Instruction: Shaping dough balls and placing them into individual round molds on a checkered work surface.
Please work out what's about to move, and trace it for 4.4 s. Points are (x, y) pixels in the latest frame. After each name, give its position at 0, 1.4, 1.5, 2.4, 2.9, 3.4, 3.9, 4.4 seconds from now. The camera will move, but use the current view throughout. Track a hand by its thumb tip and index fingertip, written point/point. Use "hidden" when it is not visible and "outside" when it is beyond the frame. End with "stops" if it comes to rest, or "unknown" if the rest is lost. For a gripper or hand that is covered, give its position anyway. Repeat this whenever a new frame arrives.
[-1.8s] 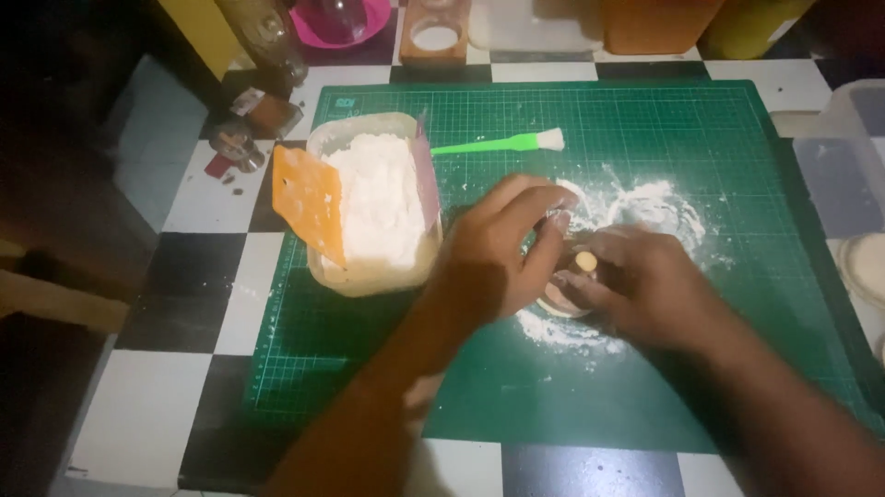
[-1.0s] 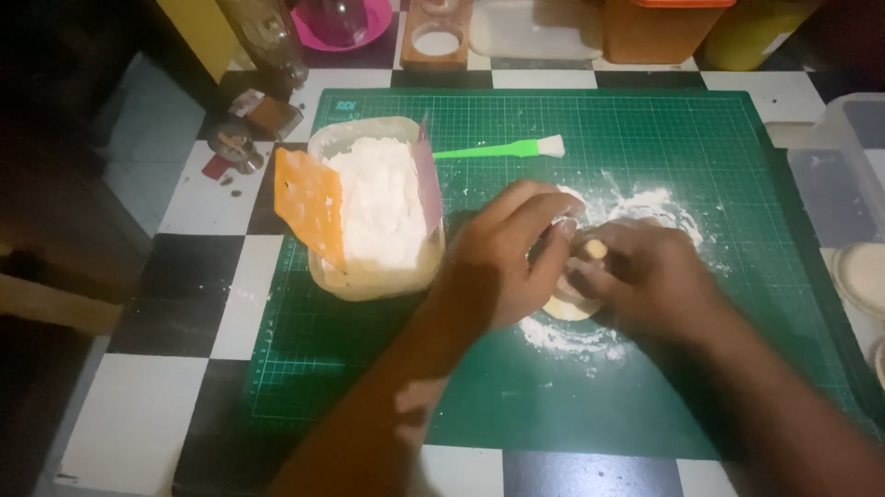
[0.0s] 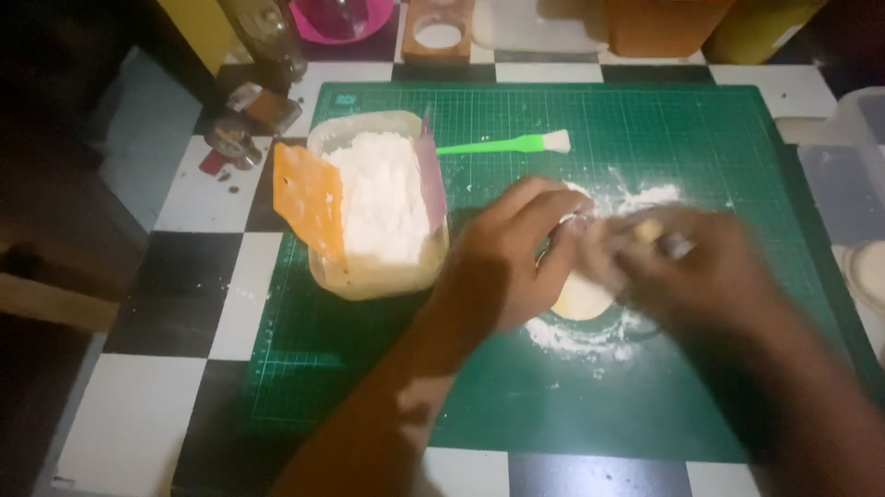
round wooden press with peg handle: (625, 251) (598, 274) (599, 274) (602, 272) (661, 222) (667, 215) stops
right hand: (599, 239)/(589, 251) (585, 278)/(582, 271) (587, 277)/(581, 269) (589, 279)/(574, 268) (678, 225)/(686, 194) (590, 299)/(581, 294) (575, 316)/(597, 324) (582, 305)/(597, 319)

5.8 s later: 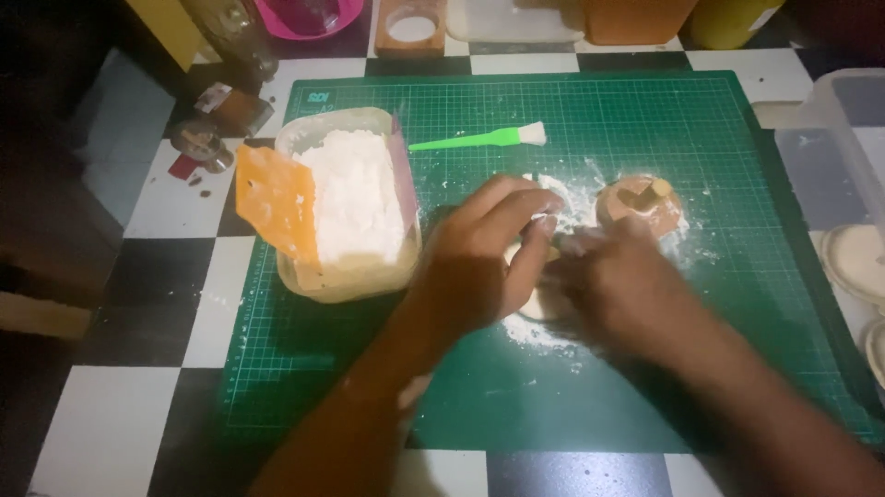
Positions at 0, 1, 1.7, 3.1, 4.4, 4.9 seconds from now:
flattened dough disc: (541, 283) (542, 269) (532, 275) (538, 288) (534, 274) (527, 267)
right hand: (540, 297)/(556, 302) (545, 291)/(567, 307) (545, 291)/(560, 304) (562, 271)/(550, 276) (558, 297)/(566, 292) (540, 305)/(576, 299)

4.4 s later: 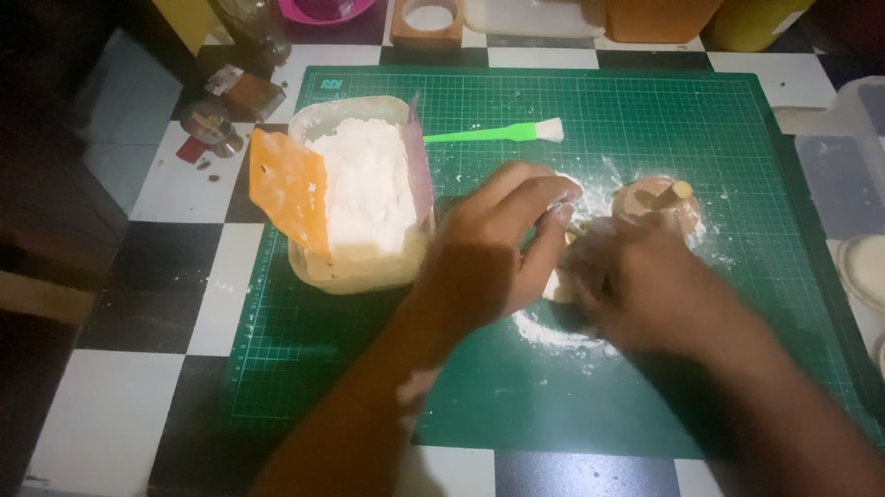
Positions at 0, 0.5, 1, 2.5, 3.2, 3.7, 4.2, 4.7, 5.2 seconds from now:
round wooden press with peg handle: (658, 207) (658, 207) (658, 207) (658, 207) (561, 270) (642, 242) (622, 304) (634, 248) (549, 275)
left hand: (565, 211)/(575, 187) (560, 212)/(575, 194) (566, 213)/(578, 192) (562, 211)/(570, 191) (567, 207)/(576, 187) (562, 210)/(572, 186) (519, 262)/(534, 222) (543, 230)/(561, 186) (527, 201)/(550, 164)
right hand: (570, 297)/(578, 293) (552, 305)/(589, 300) (547, 321)/(555, 292) (616, 274)/(579, 261) (552, 287)/(564, 285) (643, 239)/(651, 243) (599, 297)/(622, 309) (630, 256)/(624, 240) (537, 289)/(545, 286)

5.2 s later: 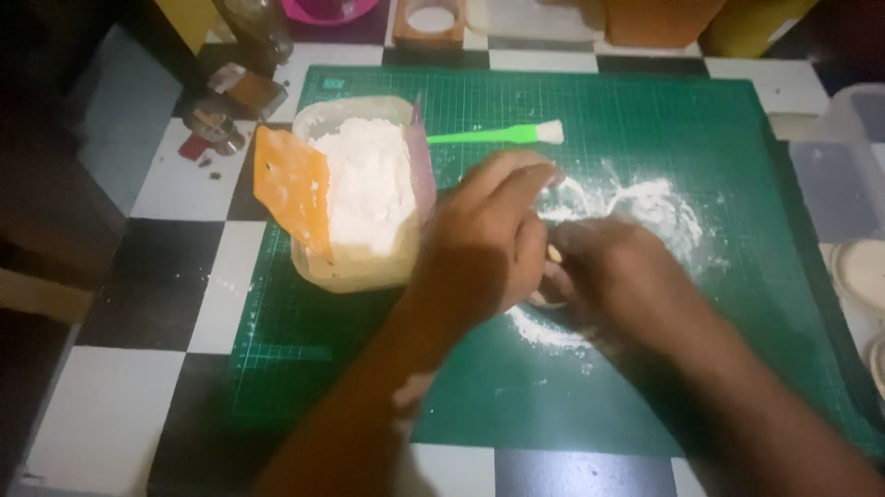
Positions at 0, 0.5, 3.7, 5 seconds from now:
round wooden press with peg handle: (553, 275) (645, 218) (647, 225) (647, 225)
flattened dough disc: (562, 269) (562, 269) (562, 269) (587, 260)
round yellow mold: hidden hidden outside (495, 226)
left hand: (533, 203)/(556, 166) (527, 205)/(565, 176) outside (473, 271)/(458, 269)
right hand: (540, 289)/(548, 287) (652, 217)/(662, 182) unknown

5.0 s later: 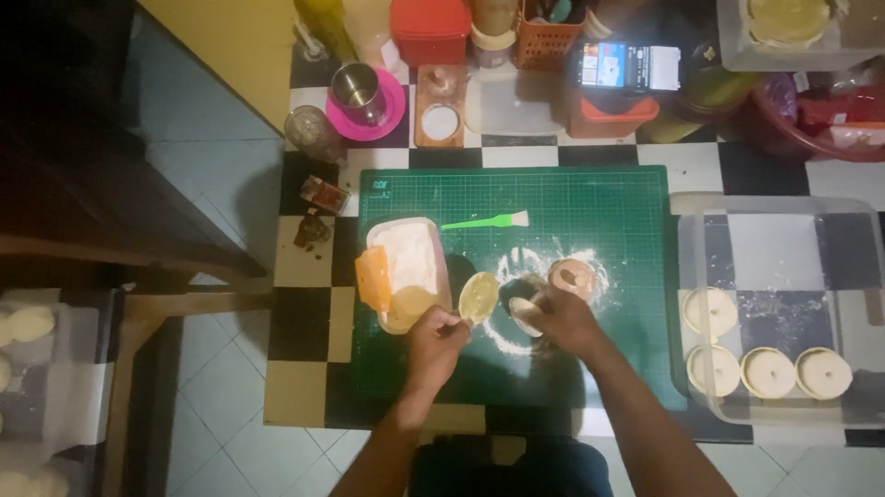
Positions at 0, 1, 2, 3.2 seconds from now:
flattened dough disc: (526, 315) (503, 328) (503, 338) (569, 343)
round yellow mold: (478, 297) (510, 322) (516, 327) (552, 334)
left hand: (467, 324)/(460, 321) (500, 349)/(487, 304) (514, 340)/(498, 310) (519, 320)/(528, 314)
right hand: (515, 318)/(526, 292) (520, 318)/(516, 299) (530, 313)/(528, 287) (580, 317)/(574, 306)

